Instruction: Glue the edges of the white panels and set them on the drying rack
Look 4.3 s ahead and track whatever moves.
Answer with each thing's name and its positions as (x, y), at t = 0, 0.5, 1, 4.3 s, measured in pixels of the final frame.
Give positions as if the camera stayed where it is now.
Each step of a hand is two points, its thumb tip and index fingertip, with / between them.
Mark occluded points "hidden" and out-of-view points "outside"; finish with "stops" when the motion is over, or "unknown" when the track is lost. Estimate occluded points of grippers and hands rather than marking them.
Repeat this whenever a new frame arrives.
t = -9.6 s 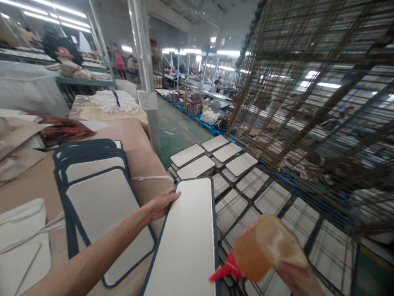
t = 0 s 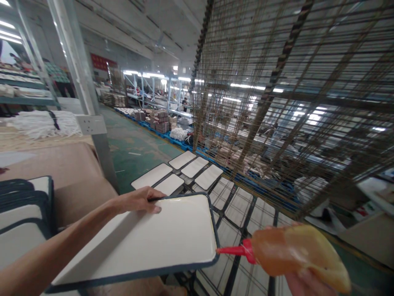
amber glue bottle with red nozzle: hidden hidden (273, 233) (237, 229)
white panel with dark trim: (145, 240) (158, 238) (165, 238) (180, 226)
left hand: (162, 212)/(172, 208) (167, 211)/(173, 210) (167, 219)/(168, 216) (180, 209)/(179, 204)

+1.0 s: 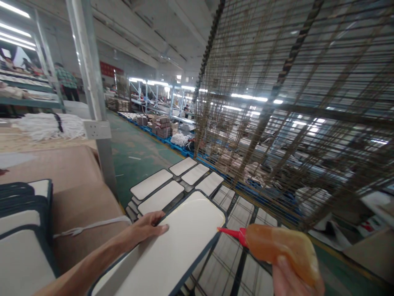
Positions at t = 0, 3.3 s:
amber glue bottle with red nozzle: (278, 248) (241, 244)
white panel with dark trim: (165, 251) (181, 238)
left hand: (169, 230)/(169, 227) (182, 219)/(181, 214)
right hand: (270, 259)/(284, 259) (244, 242)/(260, 233)

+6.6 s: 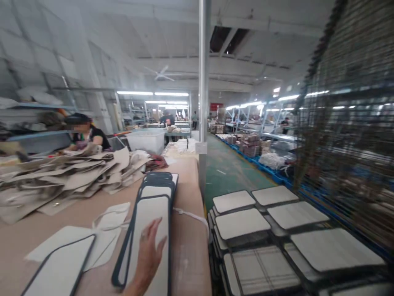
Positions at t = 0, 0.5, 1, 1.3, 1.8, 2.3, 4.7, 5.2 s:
white panel with dark trim: (150, 245) (151, 232) (172, 231) (200, 244) (209, 271) (200, 279) (218, 285) (227, 295)
left hand: (164, 234)/(162, 219) (145, 216)/(136, 208) (203, 231)/(206, 240) (251, 293)/outside outside outside (254, 238)/(249, 238) (244, 239)/(238, 236)

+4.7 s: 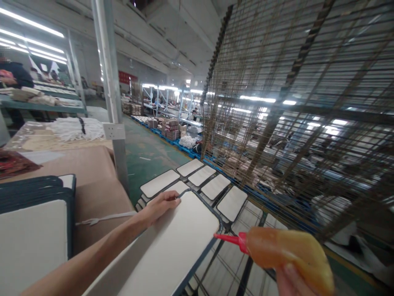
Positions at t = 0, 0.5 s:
amber glue bottle with red nozzle: (286, 252) (260, 235)
white panel with dark trim: (161, 253) (170, 255)
left hand: (185, 200)/(181, 203) (178, 205)/(172, 207)
right hand: (278, 257)/(300, 239) (263, 241)/(268, 220)

